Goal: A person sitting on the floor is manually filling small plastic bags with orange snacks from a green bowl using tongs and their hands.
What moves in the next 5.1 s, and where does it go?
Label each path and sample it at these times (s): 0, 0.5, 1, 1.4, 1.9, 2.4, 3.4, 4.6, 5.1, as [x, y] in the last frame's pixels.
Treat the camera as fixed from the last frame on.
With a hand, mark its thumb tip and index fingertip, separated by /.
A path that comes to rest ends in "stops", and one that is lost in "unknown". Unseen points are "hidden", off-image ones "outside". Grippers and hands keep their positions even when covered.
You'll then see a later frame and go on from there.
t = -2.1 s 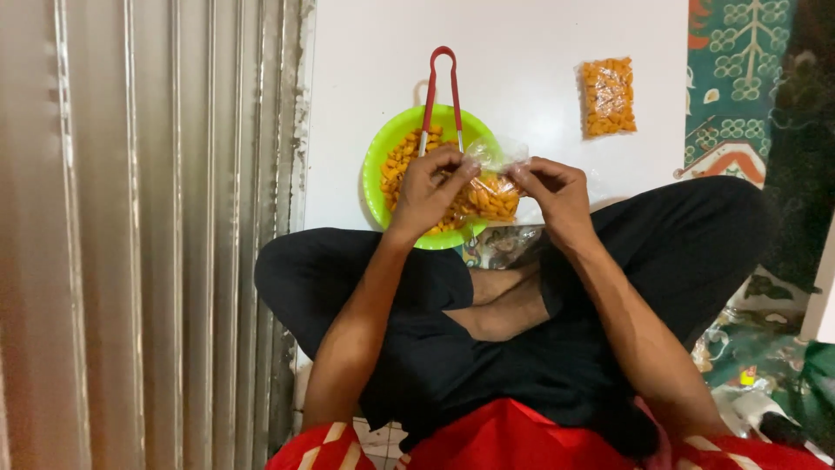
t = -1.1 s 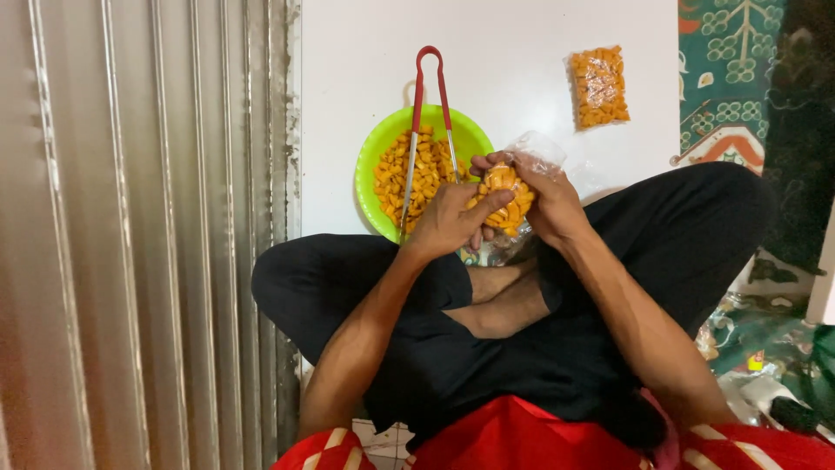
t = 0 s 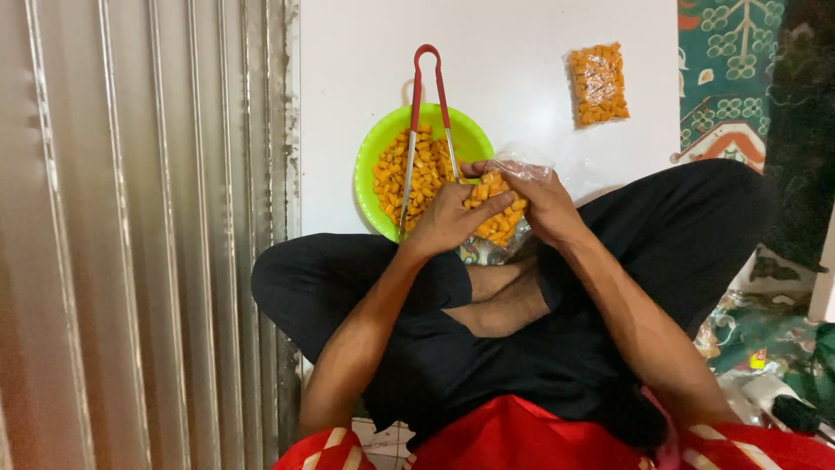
clear plastic bag of orange snacks: [498, 204] [499, 209] [502, 197] [504, 199] [501, 207] [498, 213] [484, 177] [492, 172] [489, 179]
left hand: [508, 203]/[481, 230] [502, 202]/[483, 225] [515, 219]/[505, 209] [505, 220]/[501, 207] [505, 213]/[489, 220] [498, 193]/[494, 210] [434, 152]/[466, 152] [465, 186]/[470, 184] [483, 185]/[472, 184]
right hand: [503, 171]/[486, 164] [488, 179]/[476, 174] [507, 165]/[487, 163] [505, 170]/[490, 158] [498, 176]/[492, 167] [496, 176]/[474, 170] [489, 195]/[488, 157] [489, 189]/[491, 155] [484, 197]/[484, 164]

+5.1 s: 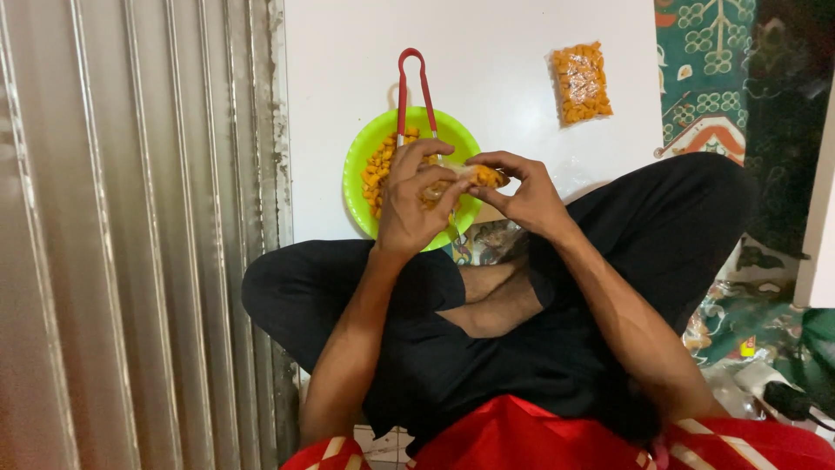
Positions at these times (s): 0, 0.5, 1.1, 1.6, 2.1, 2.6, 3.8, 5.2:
clear plastic bag of orange snacks: [475, 176] [465, 176] [486, 154] [505, 137] [498, 144] [489, 156] [487, 160] [488, 164]
red-handled metal tongs: [417, 136] [417, 136] [417, 136] [367, 113] [391, 154] [402, 182] [301, 195] [382, 177]
left hand: [469, 183]/[459, 182] [437, 169]/[437, 169] [455, 184]/[388, 136] [401, 154]/[363, 106] [443, 169]/[408, 127] [442, 188]/[429, 153] [389, 196]/[367, 160] [417, 197]/[402, 155]
right hand: [472, 195]/[470, 162] [475, 190]/[472, 158] [483, 173]/[493, 138] [502, 159]/[516, 138] [489, 166]/[507, 140] [481, 172]/[498, 142] [487, 171]/[492, 152] [479, 178]/[484, 154]

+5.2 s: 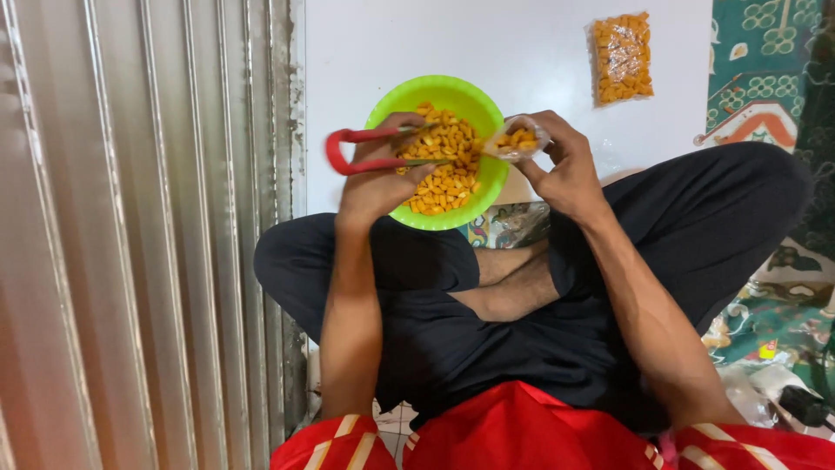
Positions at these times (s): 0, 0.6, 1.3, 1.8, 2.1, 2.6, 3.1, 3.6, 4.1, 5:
red-handled metal tongs: [399, 148] [413, 143] [354, 136] [352, 161] [299, 148] [414, 132] [421, 145] [428, 154] [397, 149] [366, 181]
left hand: [435, 172]/[423, 125] [439, 169]/[434, 137] [419, 141]/[411, 125] [448, 167]/[427, 136] [389, 136]/[364, 104] [445, 158]/[440, 124] [452, 170]/[451, 137] [461, 172]/[457, 148] [434, 167]/[431, 143] [455, 182]/[434, 146]
right hand: [504, 155]/[512, 128] [520, 163]/[509, 135] [494, 170]/[498, 142] [494, 170]/[497, 137] [493, 170]/[498, 132] [495, 169]/[504, 122] [494, 163]/[503, 123] [492, 160]/[507, 119] [490, 161]/[507, 122] [484, 167]/[497, 128]

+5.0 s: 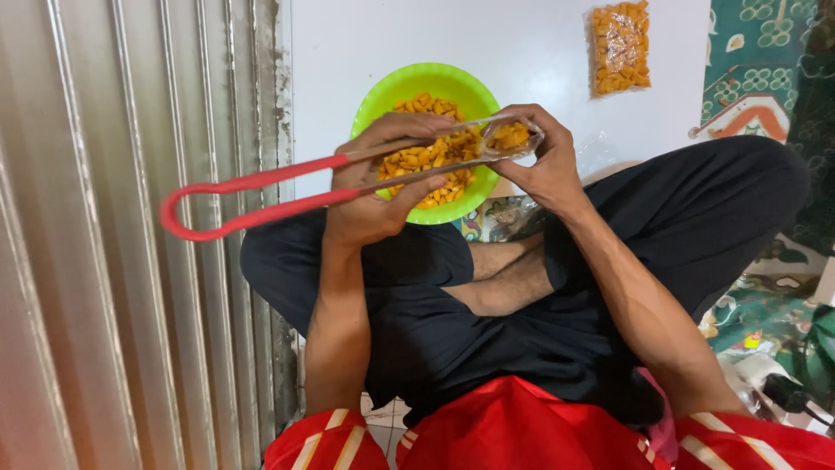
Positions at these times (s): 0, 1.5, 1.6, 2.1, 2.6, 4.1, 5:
clear plastic bag of orange snacks: [509, 137] [502, 140] [500, 140] [505, 155] [505, 148] [498, 167] [488, 164]
red-handled metal tongs: [361, 175] [428, 93] stops
left hand: [454, 177]/[433, 139] [483, 136]/[478, 148] [480, 136]/[475, 152] [493, 148]/[484, 153] [483, 139]/[484, 145] [495, 151]/[487, 140] [485, 140]/[473, 145]
right hand: [483, 159]/[497, 119] [496, 169]/[505, 105] [496, 146]/[517, 113] [513, 147]/[520, 149] [494, 182]/[503, 113] [505, 158]/[509, 154] [491, 165]/[496, 140]

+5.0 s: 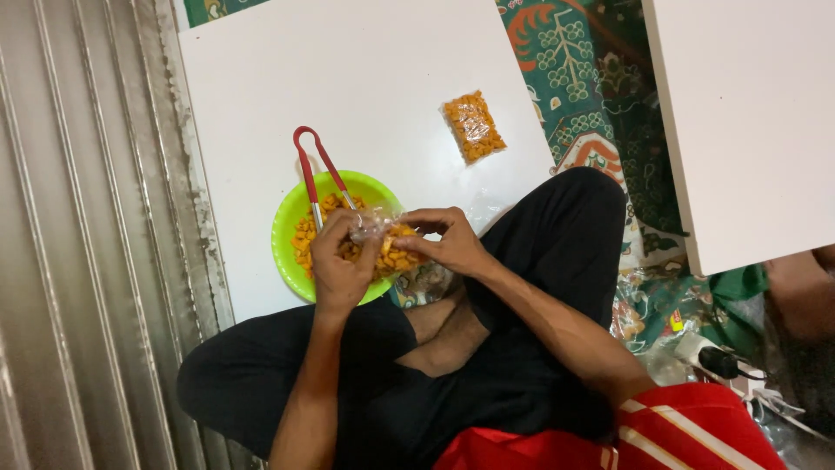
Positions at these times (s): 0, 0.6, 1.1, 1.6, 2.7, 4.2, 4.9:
clear plastic bag of orange snacks: [393, 245] [405, 247] [395, 252] [405, 248] [410, 247] [404, 248] [413, 258]
left hand: [381, 229]/[372, 235] [386, 230]/[381, 238] [378, 232]/[372, 235] [384, 231]/[378, 237] [397, 246]/[388, 244] [380, 228]/[377, 226] [415, 249]/[413, 250]
right hand: [397, 245]/[396, 223] [405, 230]/[405, 227] [404, 236]/[403, 231] [407, 228]/[406, 225] [410, 227]/[412, 225] [411, 224]/[417, 226] [400, 224]/[394, 230]

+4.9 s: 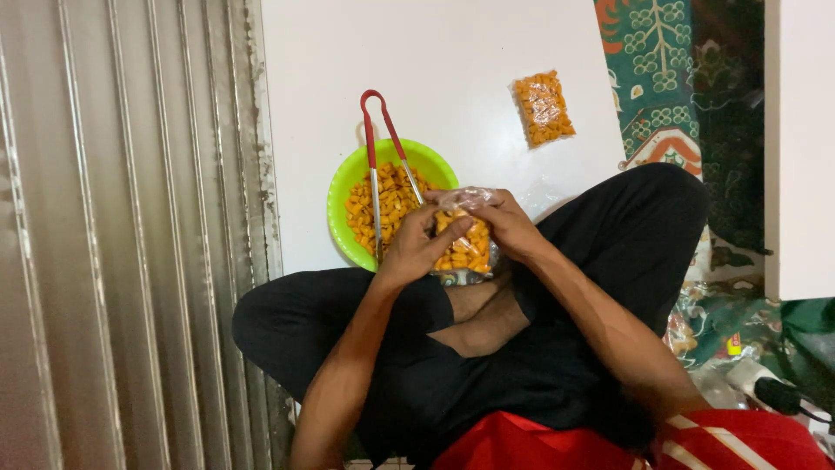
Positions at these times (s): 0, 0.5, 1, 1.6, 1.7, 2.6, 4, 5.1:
left hand: [467, 227]/[464, 228] [468, 230]/[466, 224] [475, 227]/[456, 244] [453, 215]/[457, 228] [466, 224]/[466, 225] [468, 233]/[467, 244] [459, 221]/[452, 220] [451, 212]/[441, 210]
right hand: [456, 199]/[449, 205] [469, 199]/[453, 182] [465, 199]/[450, 202] [467, 205]/[444, 200] [469, 201]/[443, 198] [459, 202]/[456, 224] [451, 244]/[437, 213] [451, 241]/[445, 222]

